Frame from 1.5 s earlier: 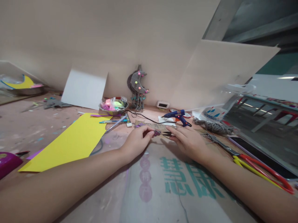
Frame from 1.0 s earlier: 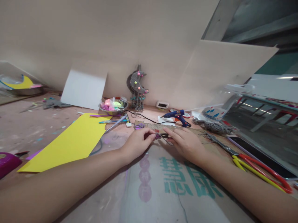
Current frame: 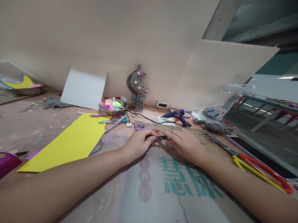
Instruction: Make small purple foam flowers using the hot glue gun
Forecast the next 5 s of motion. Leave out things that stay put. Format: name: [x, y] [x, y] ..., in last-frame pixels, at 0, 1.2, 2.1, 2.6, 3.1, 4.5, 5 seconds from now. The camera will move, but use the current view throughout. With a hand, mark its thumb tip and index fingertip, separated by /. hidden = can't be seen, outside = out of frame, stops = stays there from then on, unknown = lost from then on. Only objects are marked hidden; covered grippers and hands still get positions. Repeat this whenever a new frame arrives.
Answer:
pink thread snips: [165, 138] [161, 157] stops
outlined purple foam flower: [158, 139] [158, 135] [159, 142] [161, 136] [162, 132] [158, 135] [156, 139]
left hand: [155, 137]/[157, 141] [156, 134]/[157, 139] [159, 137]/[159, 142] [145, 123]/[145, 129] [155, 134]/[156, 137] [160, 137]/[160, 133] [149, 124]/[149, 131]
right hand: [167, 141]/[162, 132] [165, 136]/[161, 135] [161, 137]/[160, 141] [164, 133]/[163, 138] [164, 128]/[164, 134] [160, 135]/[158, 139] [159, 136]/[158, 141]

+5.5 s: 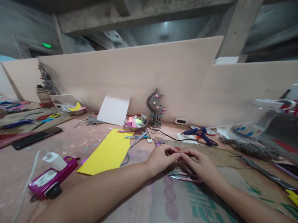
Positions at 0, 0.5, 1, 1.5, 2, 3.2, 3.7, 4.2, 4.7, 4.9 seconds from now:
left hand: [181, 155]/[180, 155] [175, 147]/[177, 152] [177, 152]/[178, 154] [177, 152]/[178, 154] [178, 154]/[179, 156] [177, 154]/[178, 157] [177, 152]/[178, 154] [176, 152]/[178, 154] [174, 150]/[177, 152] [177, 152]/[178, 154]

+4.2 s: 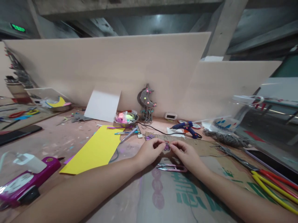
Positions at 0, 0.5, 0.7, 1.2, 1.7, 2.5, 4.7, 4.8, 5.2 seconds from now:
outlined purple foam flower: [167, 147] [166, 144] [168, 144] [136, 127] [117, 140] [117, 140] [117, 140] [117, 140] hidden
smartphone in lilac case: [273, 164] [273, 164] [273, 164] [273, 164] [273, 164] [273, 164] [272, 168] [263, 170] [276, 188]
left hand: [165, 145]/[166, 147] [163, 143]/[165, 145] [165, 145]/[167, 146] [135, 128]/[135, 130] [114, 132]/[112, 135] unknown
right hand: [170, 145]/[169, 147] [169, 145]/[168, 146] [170, 145]/[169, 148] [170, 145]/[169, 146] [171, 144]/[173, 147] [179, 143]/[179, 149] [274, 181]/[274, 169] [264, 182]/[264, 165] outside/[287, 180]

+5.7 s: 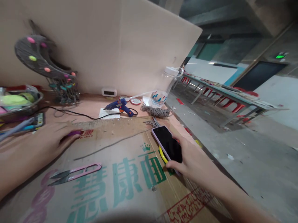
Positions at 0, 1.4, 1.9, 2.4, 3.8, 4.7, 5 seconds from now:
bright purple foam flower: [76, 133] hidden hidden hidden [82, 143] [92, 146] [89, 141]
smartphone in lilac case: [168, 147] [169, 152] [167, 151] [167, 142] [170, 140] stops
right hand: [170, 160]/[174, 136] [184, 145]/[182, 135] [172, 176]/[176, 144] [166, 171]/[169, 139] [100, 144]/[95, 147] [91, 147]/[92, 146] [91, 145]/[91, 149]

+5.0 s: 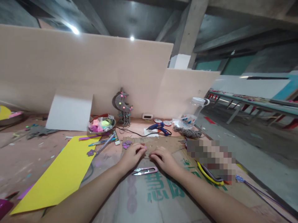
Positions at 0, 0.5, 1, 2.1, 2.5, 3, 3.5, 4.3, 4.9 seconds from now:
pink thread snips: [145, 171] [145, 171] [145, 171] [145, 171] [143, 172] [140, 177] [140, 146] stops
bright purple foam flower: [147, 152] [144, 145] [147, 150] [142, 155] [141, 154] [135, 148] [141, 153] stops
blue hot glue gun: [157, 126] [157, 126] [157, 126] [157, 126] [157, 126] [157, 126] [157, 126] [160, 126] [161, 143]
left hand: [146, 149]/[147, 152] [144, 146]/[144, 147] [147, 149]/[148, 153] [141, 153]/[140, 159] [142, 153]/[139, 157] [137, 148]/[135, 153] [141, 152]/[137, 156] stops
right hand: [152, 155]/[150, 157] [154, 153]/[151, 152] [155, 154]/[153, 151] [144, 154]/[144, 158] [145, 168]/[146, 157] [145, 174]/[145, 176] [144, 141]/[142, 139] [157, 128]/[159, 129] [152, 149]/[154, 151]

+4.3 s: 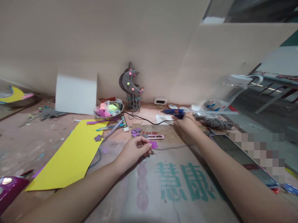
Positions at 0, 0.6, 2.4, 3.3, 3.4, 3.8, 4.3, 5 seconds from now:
bright purple foam flower: [154, 145] [154, 146] [149, 140] stops
blue hot glue gun: [176, 113] [180, 135] [175, 147] stops
left hand: [153, 144]/[150, 146] [152, 144]/[150, 148] [146, 142]/[146, 146] [147, 141]/[146, 145] stops
right hand: [173, 116]/[175, 117] [168, 141]/[170, 144] [167, 152]/[168, 154] [167, 151]/[170, 155] [167, 151]/[168, 154] [167, 151]/[165, 151] [166, 151]/[164, 150] [166, 151]/[162, 149]

